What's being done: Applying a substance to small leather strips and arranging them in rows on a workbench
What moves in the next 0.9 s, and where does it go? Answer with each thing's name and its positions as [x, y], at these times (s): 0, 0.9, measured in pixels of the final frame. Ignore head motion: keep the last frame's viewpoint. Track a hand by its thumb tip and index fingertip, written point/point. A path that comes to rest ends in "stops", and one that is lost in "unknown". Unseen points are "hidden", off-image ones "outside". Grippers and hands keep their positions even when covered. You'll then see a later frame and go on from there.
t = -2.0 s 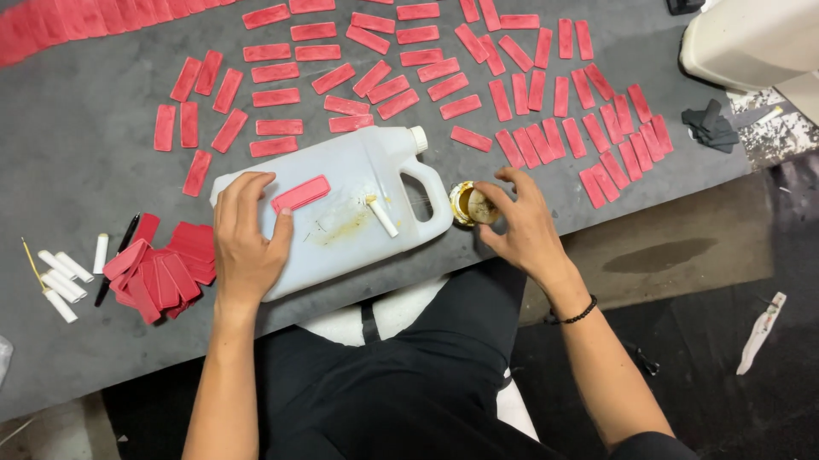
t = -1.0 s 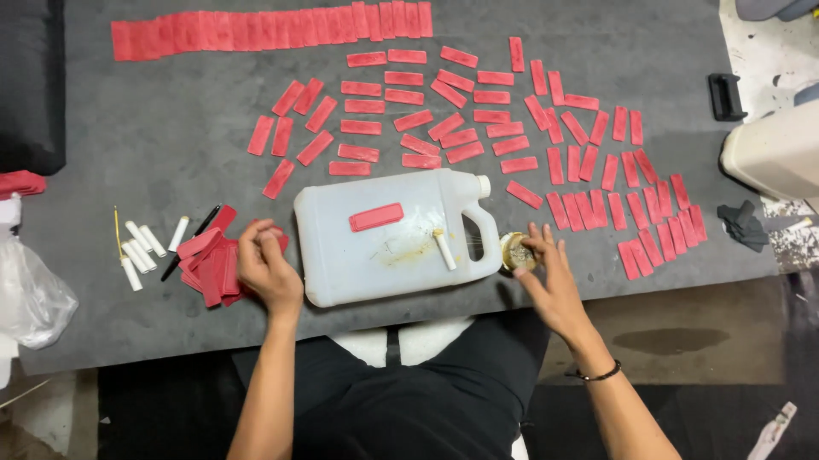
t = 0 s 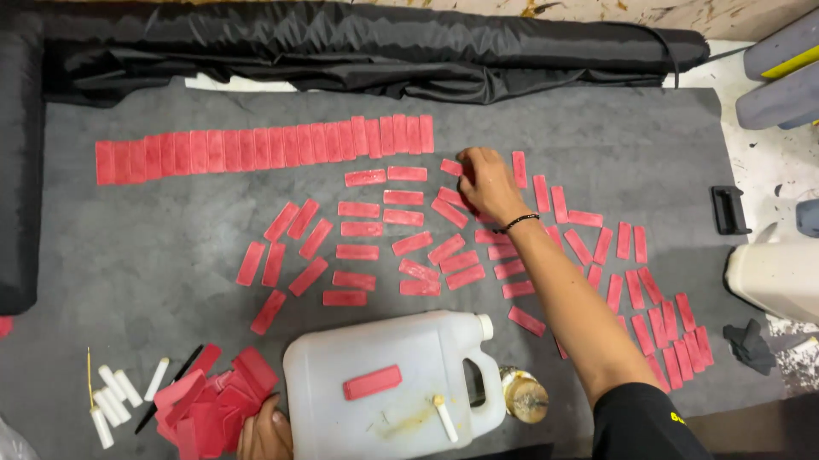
red leather strip: [456, 169] [438, 127]
right hand: [467, 175]/[464, 159] [455, 138]/[449, 126]

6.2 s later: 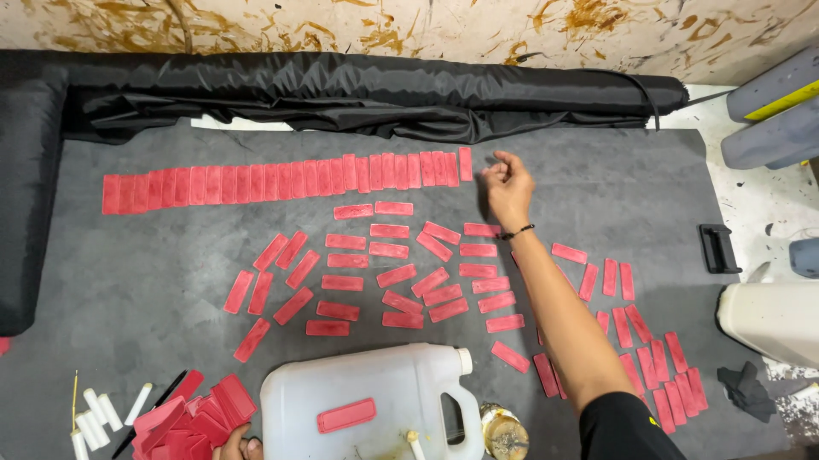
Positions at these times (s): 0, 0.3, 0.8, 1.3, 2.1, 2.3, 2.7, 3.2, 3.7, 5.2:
red leather strip: [442, 233] [442, 233] [442, 233] [442, 233] [442, 233] [442, 233] [442, 233] [442, 233] [442, 233] [480, 158]
left hand: [251, 437]/[250, 426] [245, 446]/[247, 430] outside outside outside outside outside outside [235, 450]/outside unknown
right hand: [488, 169]/[495, 154] [509, 227]/[506, 222] [483, 406]/[478, 395] outside/[438, 437] outside/[438, 442] outside/[436, 446] outside/[448, 436] [473, 439]/[463, 436] [472, 275]/[461, 276] [492, 159]/[488, 147]

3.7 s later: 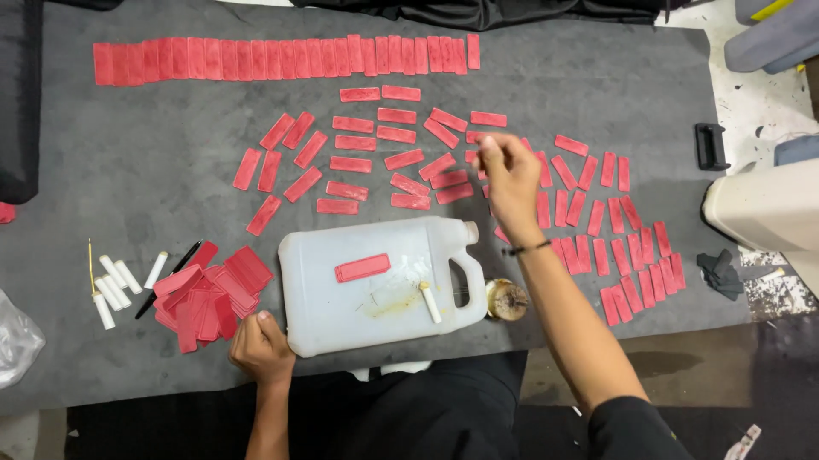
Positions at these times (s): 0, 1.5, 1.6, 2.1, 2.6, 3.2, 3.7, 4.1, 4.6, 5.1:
red leather strip: [448, 119] [488, 57] [489, 57] [481, 56] stops
red leather strip: [440, 133] [440, 133] [440, 133] [440, 133] [440, 133] [440, 133] [456, 93] [496, 57] stops
red leather strip: [488, 119] [488, 119] [488, 119] [488, 119] [488, 119] [488, 119] [488, 119] [488, 119] [485, 118] [505, 96]
right hand: [488, 140]/[476, 145] [500, 58]/[497, 45] [498, 61]/[494, 46] [488, 50]/[479, 34] [502, 57]/[483, 34] [490, 66]/[486, 48] [458, 94]/[462, 76] [495, 58]/[501, 47] [490, 118]/[484, 105] [511, 104]/[507, 88]

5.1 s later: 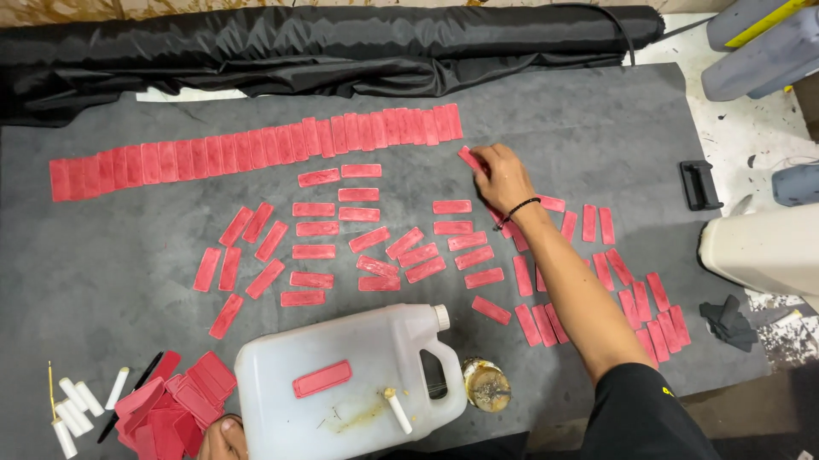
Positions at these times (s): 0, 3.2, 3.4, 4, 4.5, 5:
red leather strip: [452, 206] [473, 116] stops
red leather strip: [498, 219] [498, 219] [498, 219] [495, 213] [500, 175] [500, 122]
right hand: [479, 168]/[474, 152] [478, 142]/[479, 115] [482, 139]/[484, 109] [492, 225]/[501, 212] [505, 180]/[503, 171] [500, 123]/[500, 111]

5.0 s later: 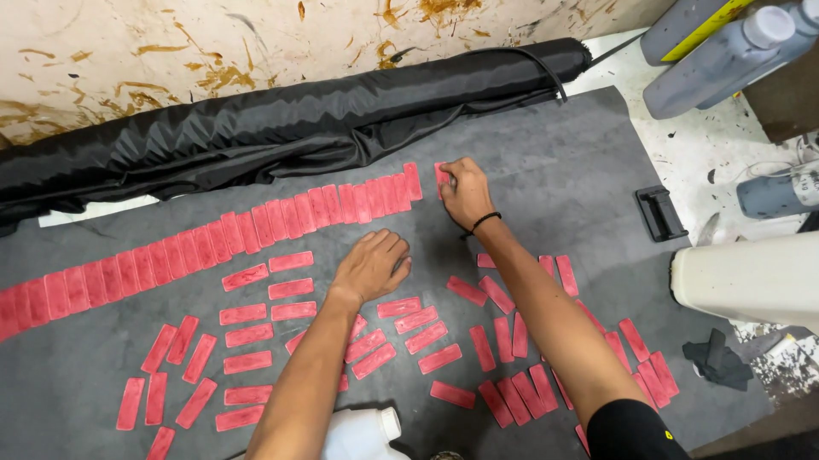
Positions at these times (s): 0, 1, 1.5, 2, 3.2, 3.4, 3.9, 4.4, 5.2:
red leather strip: [443, 179] [425, 177] stops
red leather strip: [467, 290] [461, 280] [449, 238] [449, 230] [451, 174] [450, 176] stops
red leather strip: [490, 261] [491, 248] [464, 181] [441, 175] stops
red leather strip: [398, 307] [398, 307] [398, 307] [398, 307] [398, 307] [398, 307] [398, 307] [397, 296] [390, 292]
red leather strip: [416, 319] [416, 319] [416, 319] [416, 319] [416, 319] [416, 319] [416, 319] [416, 319] [428, 270]
left hand: [411, 259]/[399, 258] [447, 287]/[441, 272] [443, 251]/[431, 242] [444, 246]/[432, 242] [447, 235]/[447, 227] [445, 235]/[447, 228] [400, 282]/[407, 272] [385, 305]/[380, 294] [386, 288]/[387, 277]
right hand: [443, 180]/[441, 168] [497, 259]/[491, 240] [461, 189]/[466, 178] [456, 184]/[452, 175] [455, 191]/[446, 175] [456, 183]/[446, 169] [435, 278]/[426, 264] [424, 316]/[415, 293] [424, 277]/[433, 264]

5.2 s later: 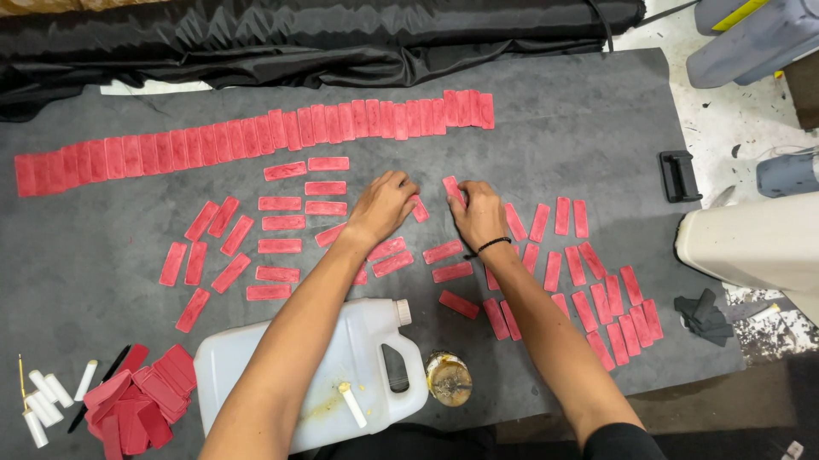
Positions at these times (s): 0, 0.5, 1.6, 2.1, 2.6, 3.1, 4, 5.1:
red leather strip: [417, 207] [422, 202] [470, 151] [482, 145] stops
red leather strip: [454, 193] [433, 197] [481, 151] [495, 143] stops
red leather strip: [514, 222] [514, 222] [514, 222] [514, 222] [514, 222] [507, 222] [466, 156] [467, 146]
left hand: [413, 204]/[416, 194] [420, 202]/[424, 191] [419, 185]/[423, 180] [421, 181]/[423, 179] [421, 176]/[420, 177] [425, 181]/[423, 176] [412, 186]/[425, 168] [408, 185]/[422, 169]
right hand: [450, 200]/[459, 190] [435, 212]/[435, 197] [473, 171]/[473, 162] [495, 158]/[491, 151] [475, 123]/[477, 108] [506, 226]/[506, 210] [466, 175]/[461, 171] [449, 244]/[446, 226]

